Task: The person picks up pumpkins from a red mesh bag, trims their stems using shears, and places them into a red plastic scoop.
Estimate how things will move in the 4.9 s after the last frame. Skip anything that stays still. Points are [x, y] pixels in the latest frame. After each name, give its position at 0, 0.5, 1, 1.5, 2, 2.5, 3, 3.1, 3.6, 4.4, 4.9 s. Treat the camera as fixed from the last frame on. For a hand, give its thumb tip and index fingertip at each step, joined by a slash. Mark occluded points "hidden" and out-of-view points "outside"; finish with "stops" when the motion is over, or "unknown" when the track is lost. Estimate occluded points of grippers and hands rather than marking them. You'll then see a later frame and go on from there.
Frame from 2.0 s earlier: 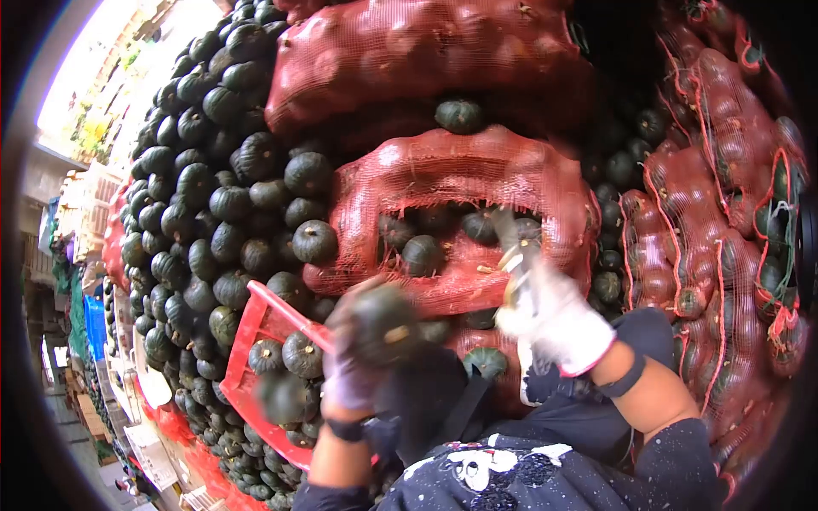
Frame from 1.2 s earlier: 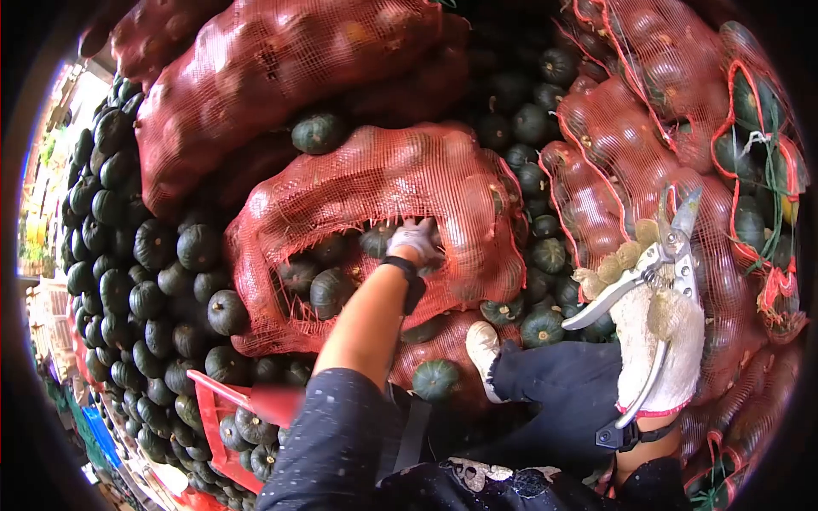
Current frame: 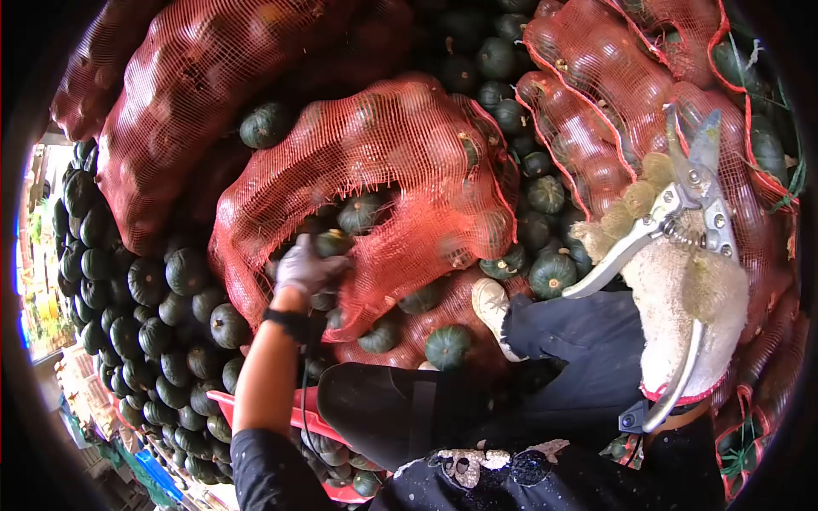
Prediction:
metal pruning shears: [684, 211] [662, 192] [631, 183] [670, 228] [646, 263] [303, 289] [306, 241] [304, 249] [305, 250] [307, 254] [345, 160]
green pumpkin with yellow marks: [332, 245] [334, 260] [193, 376] hidden hidden hidden hidden hidden hidden hidden hidden
dark green pumpkin: hidden hidden hidden hidden hidden [246, 299] [242, 361] [251, 365] [259, 328] [231, 463] hidden
left hand: [347, 264]/[322, 242] [354, 292]/[305, 243] [175, 384]/[175, 352] [365, 236]/[370, 227] [434, 262]/[424, 243] [252, 301]/[236, 284] [228, 387]/[204, 319] [228, 384]/[205, 318] [221, 340]/[222, 313] [234, 451]/[214, 459] [224, 320]/[234, 285]
right hand: [655, 279]/[653, 257] [628, 273]/[623, 256] [604, 224]/[591, 150] [620, 268]/[612, 226] [566, 274]/[556, 251] [282, 298]/[265, 252] [295, 276]/[283, 243] [315, 292]/[286, 246] [311, 334]/[266, 322] [281, 248]/[281, 217] [323, 191]/[320, 122]

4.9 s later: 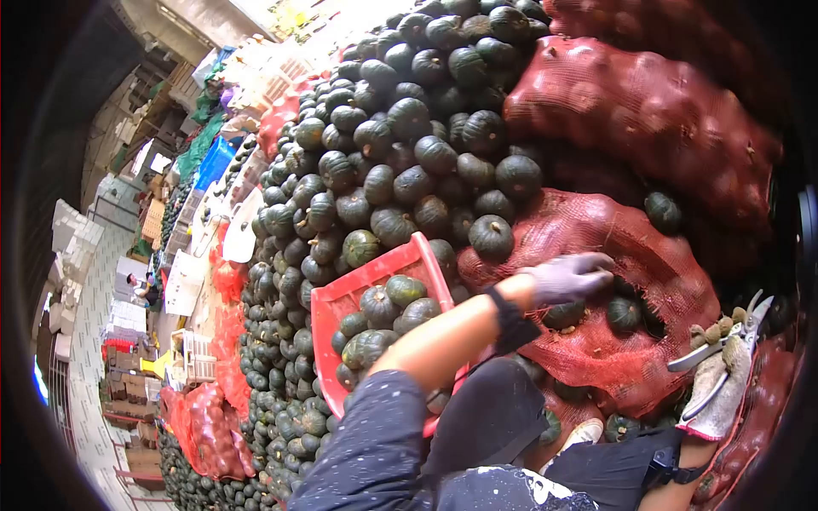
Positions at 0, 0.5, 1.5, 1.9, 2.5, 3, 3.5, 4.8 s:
metal pruning shears: [738, 335] [765, 322] [684, 333] [623, 351] [741, 317] [766, 380] [761, 401] [723, 280]
cut-open red mesh bag: [601, 291] [601, 291] [601, 291] [601, 291] [601, 291] [601, 291] [601, 291] [600, 308]
dark green pumpkin: [562, 310] [574, 295] [580, 310] [591, 330] hidden hidden hidden hidden
dark green pumpkin: hidden hidden hidden [595, 297] [595, 297] [568, 292] hidden hidden
left hand: [611, 279]/[608, 265] [599, 295]/[595, 294] [559, 280]/[596, 271] [580, 298]/[608, 306] [340, 323]/[309, 310] [571, 314]/[569, 286] [688, 237]/[675, 191] [526, 224]/[523, 218]
right hand: [735, 337]/[738, 307] [749, 352]/[752, 323] [660, 364]/[671, 334] [599, 383]/[608, 366] [732, 340]/[728, 317] [747, 403]/[751, 384] [735, 424]/[741, 408] [721, 304]/[719, 299]

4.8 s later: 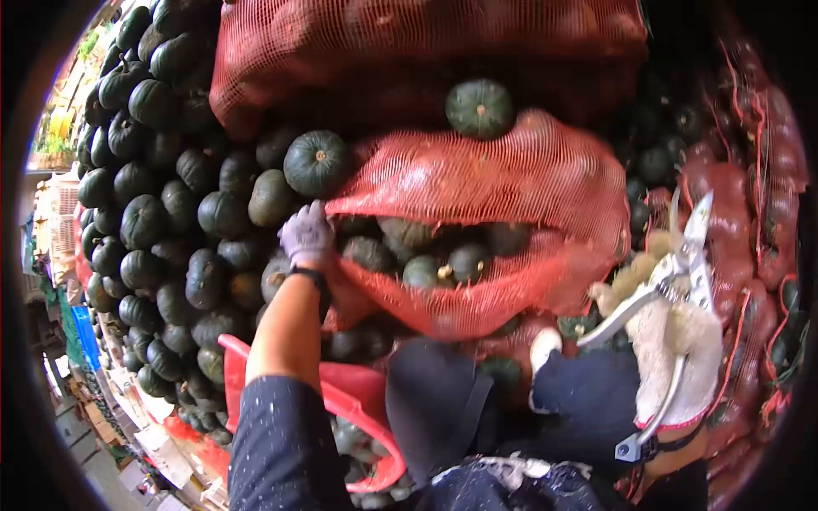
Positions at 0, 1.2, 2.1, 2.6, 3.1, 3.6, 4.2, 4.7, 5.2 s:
metal pruning shears: [680, 266] [710, 283] [459, 280] [473, 285] stops
dark green pumpkin: [469, 262] [494, 265] hidden hidden hidden hidden hidden hidden hidden
dark green pumpkin: hidden hidden hidden [569, 184] [561, 206] hidden hidden hidden hidden
dark green pumpkin: hidden hidden hidden [542, 215] [542, 215] [542, 215] [548, 255] hidden hidden
green pumpkin with orange patch: hidden hidden hidden hidden hidden hidden [544, 201] [544, 201] [526, 216]
left hand: [326, 216]/[318, 213] [507, 288]/[485, 240] outside/[273, 499] [413, 459]/[389, 425] [459, 422]/[444, 392] [446, 413]/[426, 389] [461, 418]/[436, 396] [446, 418]/[422, 400] [445, 415]/[420, 396]
right hand: [675, 282]/[659, 242] [720, 274]/[703, 245] [469, 297]/[467, 265] [581, 185]/[578, 165] [579, 217]/[572, 195] [609, 222]/[600, 190] [563, 248]/[533, 219] [653, 193]/[633, 180] [531, 244]/[510, 198]

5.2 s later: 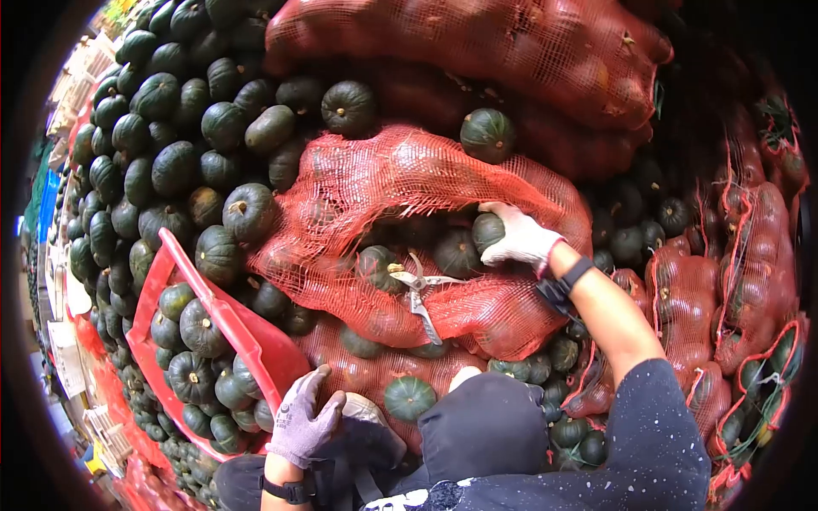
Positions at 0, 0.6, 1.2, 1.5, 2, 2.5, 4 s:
green pumpkin with orange patch: [491, 234] [410, 316] [418, 324] [433, 331] hidden hidden hidden
dark green pumpkin: [456, 252] [456, 252] [456, 252] [456, 252] [456, 252] [632, 174] hidden
dark green pumpkin: hidden [516, 250] [516, 250] [516, 250] [516, 250] [516, 250] [446, 260]
left hand: [342, 398]/[323, 370] [364, 308]/[408, 295] [369, 309]/[418, 306] [392, 313]/[420, 316] [350, 339]/[363, 330] [333, 343]/[347, 336] [367, 355]/[364, 342]
right hand: [488, 257]/[481, 213] [450, 299]/[436, 298] [447, 308]/[431, 299] [452, 315]/[428, 310] [486, 254]/[489, 214] [655, 199]/[627, 181] [451, 259]/[468, 230]

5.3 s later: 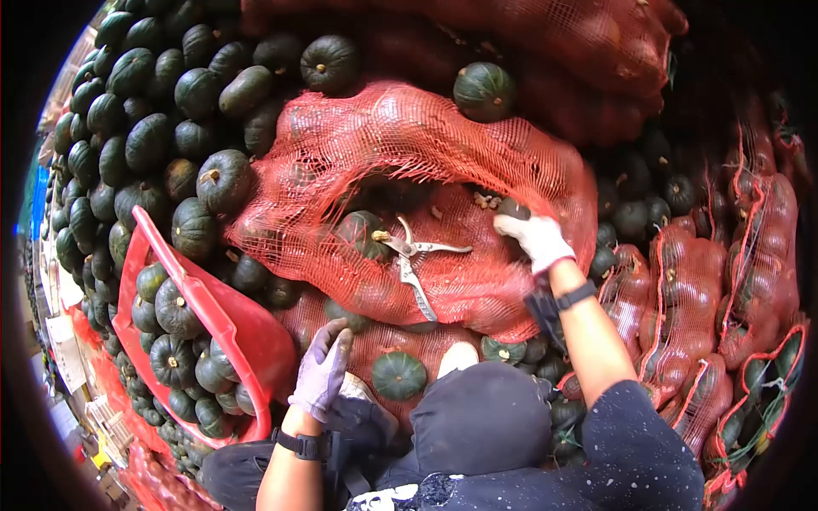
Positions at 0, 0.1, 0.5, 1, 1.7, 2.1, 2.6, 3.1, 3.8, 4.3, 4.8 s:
dark green pumpkin: [514, 215] [495, 251] [369, 348] [356, 344] [158, 404] [184, 399] hidden hidden hidden hidden hidden
dark green pumpkin: hidden [511, 220] [511, 220] [504, 215] [231, 290] [194, 358] hidden hidden hidden hidden hidden
left hand: [348, 336]/[345, 324] [350, 331]/[351, 319] [358, 350]/[360, 310] [319, 327]/[342, 309] [146, 392]/[135, 382] [180, 388]/[159, 375] [319, 351]/[308, 309] [336, 330]/[331, 308] [354, 335]/[346, 313] [372, 337]/[361, 315] [376, 339]/[362, 317]
right hand: [506, 219]/[505, 207] [512, 225]/[483, 220] [423, 273]/[416, 265] [494, 221]/[507, 196] [220, 305]/[204, 260] [287, 278]/[284, 272] [555, 163]/[564, 157] [539, 160]/[562, 143] [551, 243]/[501, 234] [534, 244]/[524, 228] [512, 280]/[508, 248]

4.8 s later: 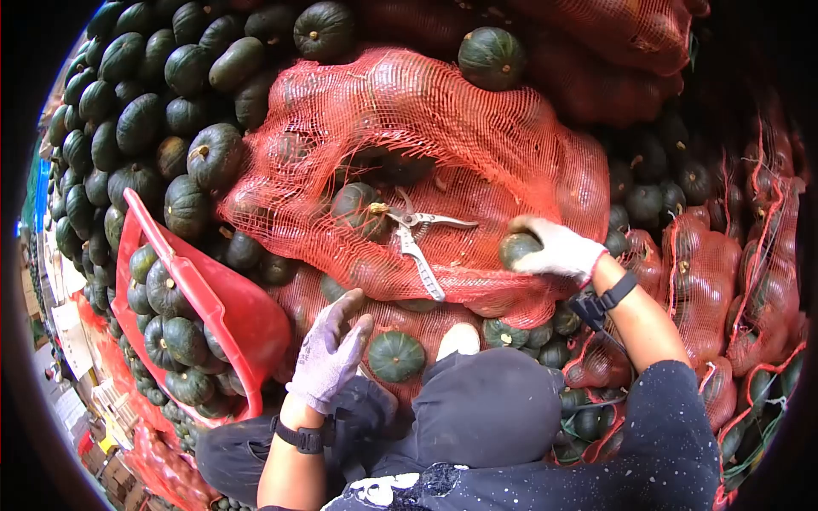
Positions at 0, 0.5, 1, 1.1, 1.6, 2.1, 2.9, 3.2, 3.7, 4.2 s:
dark green pumpkin: [520, 250] [445, 261] [447, 263] [449, 262] hidden hidden hidden hidden hidden hidden
green pumpkin with pale stripes: hidden hidden hidden hidden hidden hidden hidden [544, 269] [505, 253] [338, 326]
left hand: [367, 322]/[355, 296] [369, 322]/[356, 298] [372, 329]/[356, 300] [375, 330]/[357, 300] [366, 325]/[352, 298] [369, 325]/[355, 299] [370, 326]/[356, 301] [361, 326]/[349, 301] [357, 323]/[352, 293] [291, 295]/[347, 294]
right hand: [517, 261]/[515, 227] [436, 287]/[455, 229] [441, 276]/[461, 230] [440, 263]/[462, 226] [542, 223]/[537, 213] [482, 301]/[492, 276] [545, 208]/[551, 209] [530, 277]/[554, 252] [518, 253]/[519, 215] [371, 352]/[318, 280]

